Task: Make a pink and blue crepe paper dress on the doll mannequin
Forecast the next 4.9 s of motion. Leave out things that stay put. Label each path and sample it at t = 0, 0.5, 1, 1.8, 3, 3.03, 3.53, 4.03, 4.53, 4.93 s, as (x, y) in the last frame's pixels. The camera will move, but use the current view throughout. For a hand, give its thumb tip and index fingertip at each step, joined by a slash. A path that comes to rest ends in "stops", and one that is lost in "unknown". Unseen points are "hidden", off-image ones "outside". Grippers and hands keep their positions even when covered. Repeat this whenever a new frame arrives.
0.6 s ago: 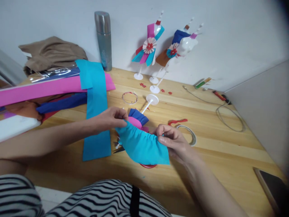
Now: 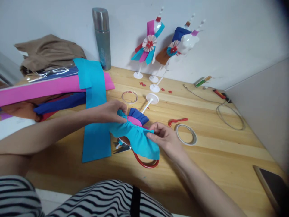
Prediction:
gathered turquoise crepe paper ruffle: (136, 137) (132, 130) (136, 127) (136, 126) (136, 126) (136, 126) (137, 124) (143, 122) (138, 125) (138, 125)
left hand: (126, 121)/(124, 119) (127, 112)/(128, 109) (128, 112)/(129, 111) (130, 111)/(129, 108) (129, 112)/(128, 109) (129, 112)/(128, 109) (133, 109)/(131, 105) unknown
right hand: (144, 134)/(150, 133) (139, 130)/(147, 129) (144, 124)/(148, 125) (144, 126)/(148, 127) (144, 127)/(148, 128) (144, 127)/(148, 128) (147, 125)/(151, 126) (151, 125)/(153, 127) (147, 127)/(151, 130) (146, 129)/(149, 131)

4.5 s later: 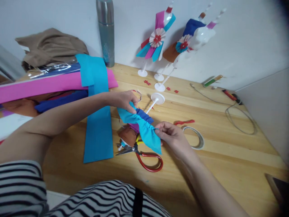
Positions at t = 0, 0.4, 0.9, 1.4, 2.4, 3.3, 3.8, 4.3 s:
gathered turquoise crepe paper ruffle: (142, 127) (142, 126) (141, 125) (141, 125) (142, 126) (144, 129) (143, 131) (142, 132)
doll mannequin with brown bodice and pink and blue skirt: (135, 127) (135, 127) (135, 127) (135, 127) (135, 127) (135, 127) (136, 129) (142, 118)
left hand: (134, 113)/(133, 110) (132, 114)/(132, 110) (130, 114)/(128, 111) (133, 112)/(127, 113) (130, 112)/(125, 113) (140, 116)/(139, 112) (136, 123)/(132, 127) (133, 136)/(130, 133)

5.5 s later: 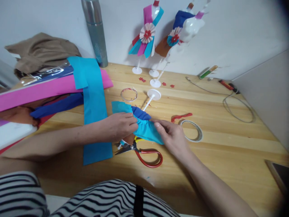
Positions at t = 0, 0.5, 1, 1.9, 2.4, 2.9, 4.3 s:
gathered turquoise crepe paper ruffle: (141, 128) (141, 127) (146, 129) (146, 117) (146, 130) (144, 125) (134, 120)
doll mannequin with brown bodice and pink and blue skirt: (140, 115) (139, 115) (141, 115) (139, 125) (140, 115) (142, 114) (132, 128)
left hand: (130, 130)/(128, 132) (131, 130)/(129, 132) (135, 131)/(135, 131) (141, 116)/(134, 120) (141, 141)/(139, 135) (135, 141)/(135, 133) (124, 121)/(120, 123)
right hand: (153, 123)/(148, 124) (156, 121)/(153, 118) (156, 124)/(152, 122) (149, 129)/(148, 128) (154, 125)/(153, 127) (159, 122)/(154, 125) (147, 132)/(140, 130)

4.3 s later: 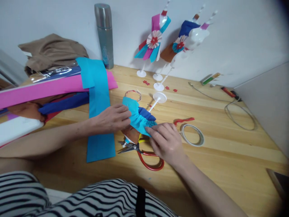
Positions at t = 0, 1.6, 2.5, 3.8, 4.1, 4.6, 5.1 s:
gathered turquoise crepe paper ruffle: (139, 121) (143, 124) (168, 76) (173, 101) (169, 106) (165, 102) (162, 72)
doll mannequin with brown bodice and pink and blue skirt: (135, 128) (142, 120) (162, 72) (160, 87) (162, 88) (162, 86) (156, 87)
left hand: (129, 121)/(124, 123) (133, 136)/(127, 131) (137, 64)/(140, 67) (151, 94)/(151, 88) (152, 100)/(154, 105) (153, 142)/(151, 141) (162, 93)/(153, 104)

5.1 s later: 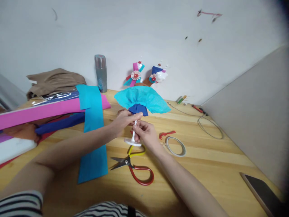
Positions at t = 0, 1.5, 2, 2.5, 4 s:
gathered turquoise crepe paper ruffle: (142, 98) (149, 121) (149, 125) (153, 121) (145, 124)
doll mannequin with brown bodice and pink and blue skirt: (139, 108) hidden (150, 112) (151, 112) (146, 111)
right hand: (131, 125)/(133, 129) (159, 119)/(165, 109) (157, 124)/(157, 121) (159, 120)/(162, 122) (154, 119)/(154, 117)

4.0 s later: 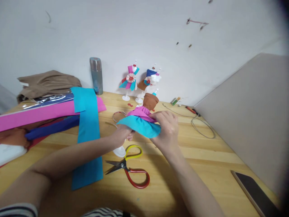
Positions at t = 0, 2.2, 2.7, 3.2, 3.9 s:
gathered turquoise crepe paper ruffle: (140, 126) (124, 134) (129, 137) (134, 140) (132, 123)
doll mannequin with brown bodice and pink and blue skirt: (141, 113) (138, 118) (142, 120) (147, 123) (147, 129)
right hand: (148, 121)/(148, 120) (149, 117)/(151, 124) (153, 117)/(149, 112) (160, 119)/(153, 109) (151, 113)/(150, 115)

